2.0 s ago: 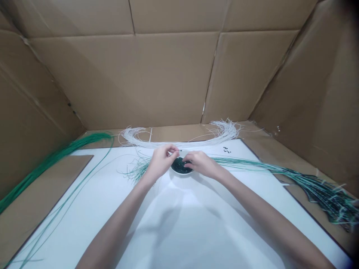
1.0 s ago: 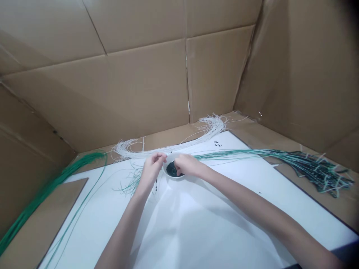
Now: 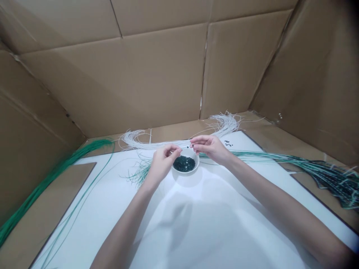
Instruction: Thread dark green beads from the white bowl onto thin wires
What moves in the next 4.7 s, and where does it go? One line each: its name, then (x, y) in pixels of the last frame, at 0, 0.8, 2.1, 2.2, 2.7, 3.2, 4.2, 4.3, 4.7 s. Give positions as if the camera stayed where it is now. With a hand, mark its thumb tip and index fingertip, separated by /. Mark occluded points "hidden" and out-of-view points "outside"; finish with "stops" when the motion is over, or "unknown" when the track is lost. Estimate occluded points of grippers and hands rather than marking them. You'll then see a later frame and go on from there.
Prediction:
short thin wire with dark green beads: (178, 152) (180, 150) (182, 150) (182, 150) (179, 157) (183, 168) (187, 176) stops
left hand: (180, 150)/(182, 154) (182, 150)/(183, 155) (182, 151)/(183, 155) (181, 151)/(182, 155) (180, 158)/(181, 160) (182, 171)/(184, 173) (185, 181)/(189, 181) stops
right hand: (194, 148)/(190, 142) (194, 150)/(192, 145) (193, 149)/(192, 146) (193, 150)/(191, 146) (187, 156)/(187, 155) (191, 169)/(190, 166) (196, 175)/(195, 175) (197, 174)/(195, 175) (196, 177)/(194, 173)

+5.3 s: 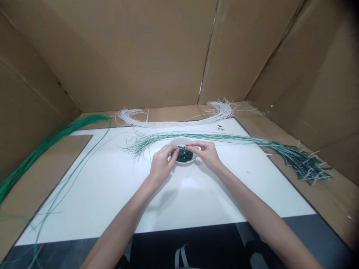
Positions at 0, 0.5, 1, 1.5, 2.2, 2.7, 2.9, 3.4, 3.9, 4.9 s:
short thin wire with dark green beads: (179, 147) (180, 147) (180, 148) (179, 148) (170, 145) (172, 147) (174, 146) (178, 146) stops
left hand: (177, 151)/(180, 152) (178, 152)/(181, 152) (177, 152)/(180, 152) (176, 151)/(179, 152) (167, 146)/(169, 148) (170, 149)/(172, 150) (174, 149)/(175, 150) (177, 150)/(179, 150) stops
right hand: (188, 148)/(187, 146) (188, 148)/(187, 147) (188, 150)/(187, 151) (188, 151)/(186, 152) (183, 157)/(182, 155) (183, 151)/(180, 153) (186, 147)/(185, 145) (188, 149)/(188, 145) stops

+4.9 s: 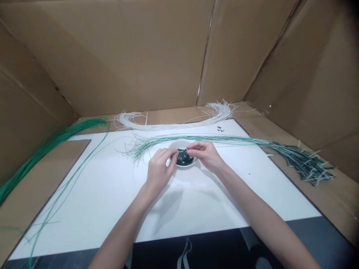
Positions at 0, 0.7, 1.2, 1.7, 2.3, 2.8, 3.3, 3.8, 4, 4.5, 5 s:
short thin wire with dark green beads: (178, 151) (178, 151) (178, 151) (178, 151) (179, 154) (179, 153) (178, 153) (178, 152) (178, 152) (178, 153) (170, 150)
left hand: (176, 155)/(179, 155) (176, 156)/(179, 155) (176, 156)/(179, 155) (176, 156)/(179, 155) (179, 157)/(182, 158) (178, 157)/(180, 158) (178, 156)/(181, 157) (178, 156)/(180, 157) (178, 156)/(181, 157) (177, 157)/(180, 158) (172, 151)/(172, 152)
right hand: (188, 153)/(188, 149) (186, 154)/(186, 152) (188, 149)/(187, 152) (188, 150)/(187, 151) (186, 153)/(187, 153) (186, 152)/(186, 153) (187, 153)/(186, 150) (187, 153)/(187, 151) (188, 153)/(188, 151) (187, 156)/(186, 153) (182, 160)/(178, 156)

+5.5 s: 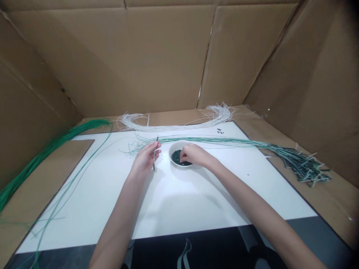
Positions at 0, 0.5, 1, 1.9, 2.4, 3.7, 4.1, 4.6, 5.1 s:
short thin wire with dark green beads: (155, 154) (171, 154) (175, 153) (178, 153) stops
left hand: (159, 143)/(159, 144) (177, 154)/(178, 155) (178, 155)/(179, 156) (178, 156)/(180, 157) stops
right hand: (183, 161)/(181, 162) (192, 148)/(189, 143) (191, 152)/(189, 148) stops

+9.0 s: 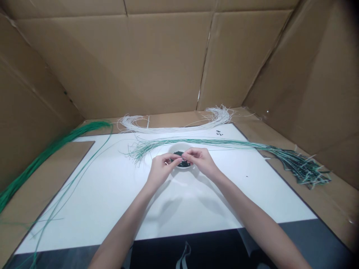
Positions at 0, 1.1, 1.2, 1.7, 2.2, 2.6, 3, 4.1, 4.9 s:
short thin wire with dark green beads: (181, 158) (178, 156) (176, 158) (168, 161) (169, 160) (174, 157) (175, 156) stops
left hand: (181, 159)/(181, 160) (175, 160)/(176, 159) (177, 160)/(178, 156) (171, 155)/(171, 156) (173, 155)/(173, 157) (176, 157)/(176, 159) stops
right hand: (183, 155)/(183, 159) (186, 150)/(187, 153) (182, 151)/(183, 155) (186, 166)/(182, 164) (183, 158)/(181, 161) (181, 156)/(179, 155) (182, 154)/(181, 155) (185, 153)/(182, 151) (185, 154)/(182, 151)

